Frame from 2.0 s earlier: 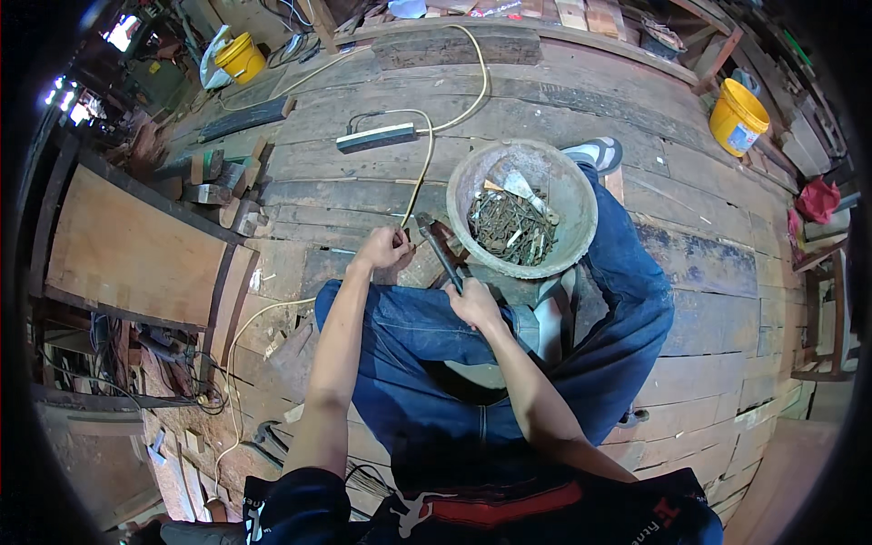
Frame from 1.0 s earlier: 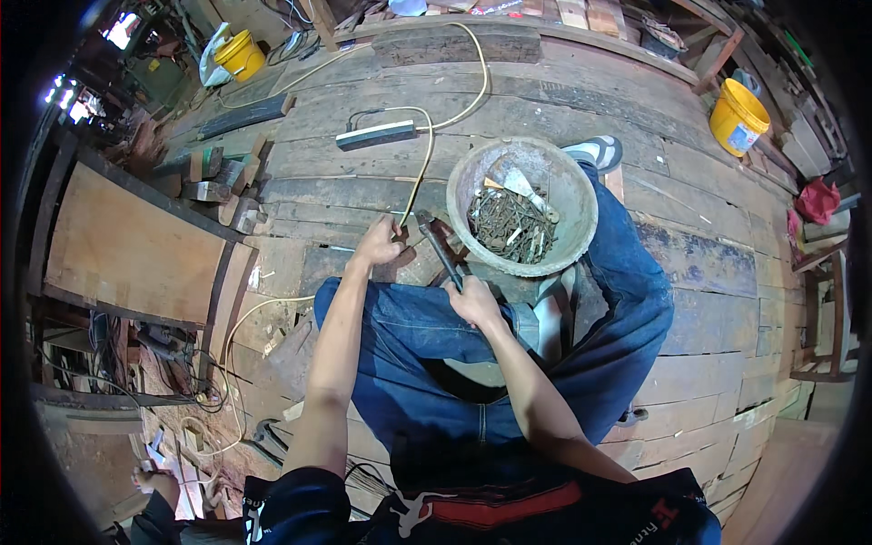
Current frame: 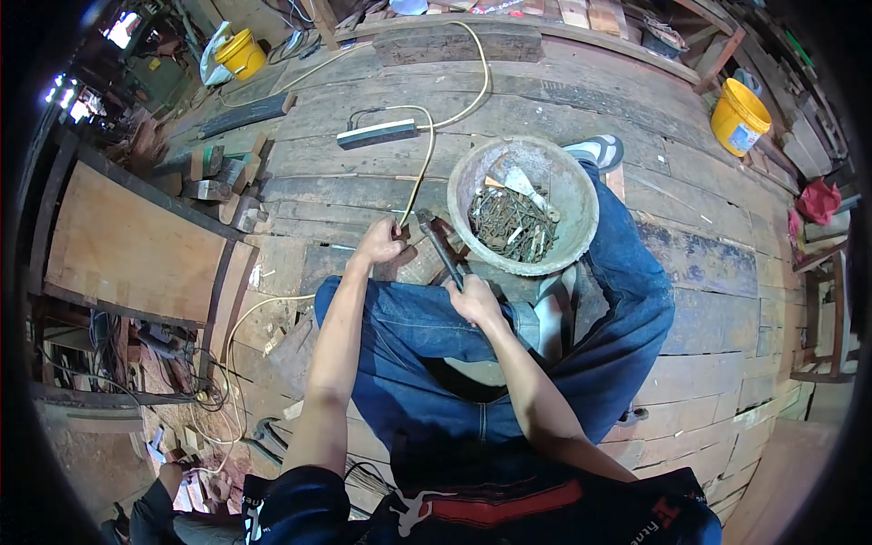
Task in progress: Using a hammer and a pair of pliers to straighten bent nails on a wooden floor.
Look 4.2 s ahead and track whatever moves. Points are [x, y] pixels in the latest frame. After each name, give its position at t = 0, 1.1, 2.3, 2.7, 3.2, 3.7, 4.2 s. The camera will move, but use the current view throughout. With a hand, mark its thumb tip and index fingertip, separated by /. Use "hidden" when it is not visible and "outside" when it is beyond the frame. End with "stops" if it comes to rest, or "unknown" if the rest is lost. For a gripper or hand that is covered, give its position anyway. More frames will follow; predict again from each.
left hand: [399, 243]/[395, 234] [389, 235]/[385, 216] [390, 235]/[383, 217] [390, 235]/[383, 216] [401, 232]/[391, 224] [404, 244]/[394, 236] [407, 249]/[399, 241]

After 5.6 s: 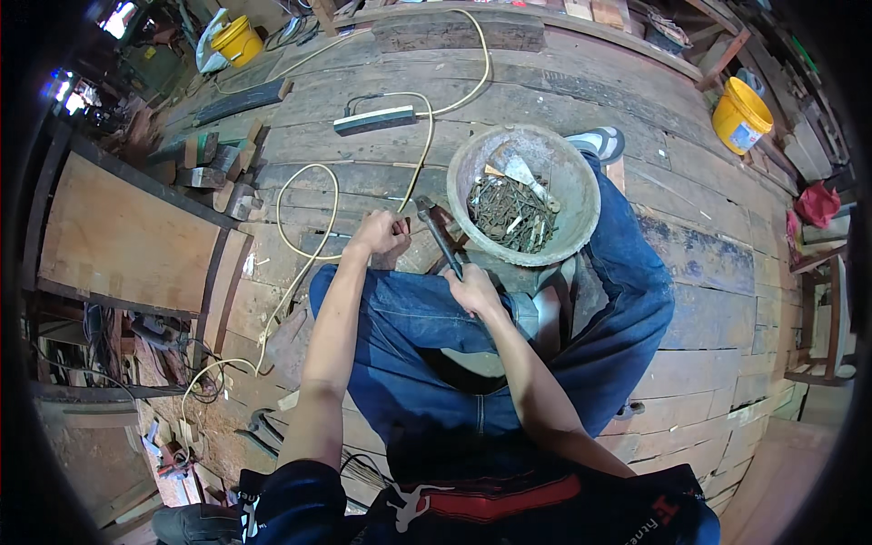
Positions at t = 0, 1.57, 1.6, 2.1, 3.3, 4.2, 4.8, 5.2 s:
claw hammer with dark handle: [443, 238] [453, 246] [453, 247] [454, 247] [453, 258] [452, 264] [449, 251] [453, 260]
left hand: [401, 238]/[401, 231] [406, 235]/[408, 229] [407, 236]/[408, 230] [407, 241]/[408, 233] [475, 190]/[478, 184] [490, 190]/[490, 182] [463, 203]/[465, 202] [476, 216]/[476, 216]

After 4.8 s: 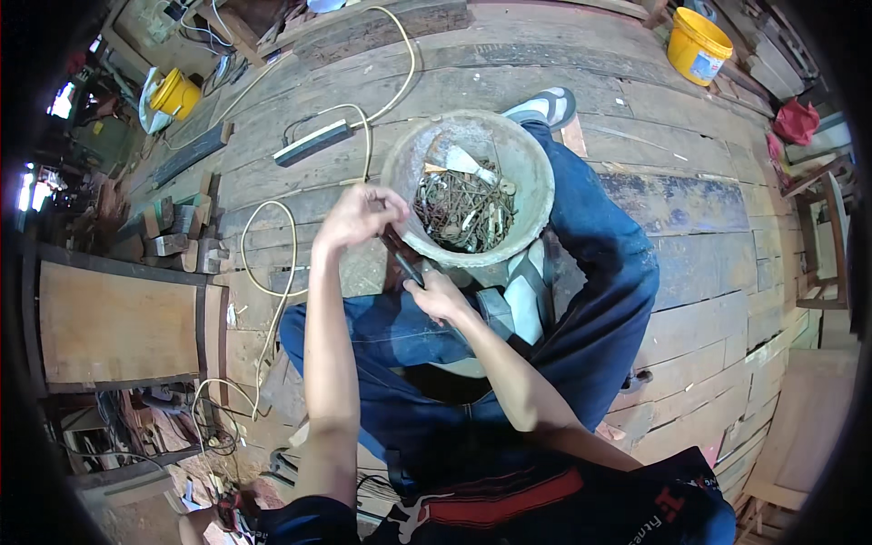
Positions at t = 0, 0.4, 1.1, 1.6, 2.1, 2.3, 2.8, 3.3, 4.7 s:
thin rusty nail: [407, 214] [417, 227] [363, 241] [372, 238] hidden hidden hidden hidden hidden
left hand: [402, 214]/[404, 213] [414, 227]/[416, 226] [355, 253]/[351, 248] [367, 263]/[362, 250] [363, 261]/[361, 254] [362, 264]/[362, 256] [361, 264]/[363, 256] [360, 262]/[362, 255] [356, 261]/[348, 253]
right hand: [407, 282]/[421, 300] [410, 281]/[424, 297] [419, 276]/[430, 294] [422, 271]/[435, 283] [422, 277]/[433, 294] [420, 279]/[429, 296] [421, 279]/[429, 291] [419, 279]/[429, 295] [405, 283]/[425, 293]

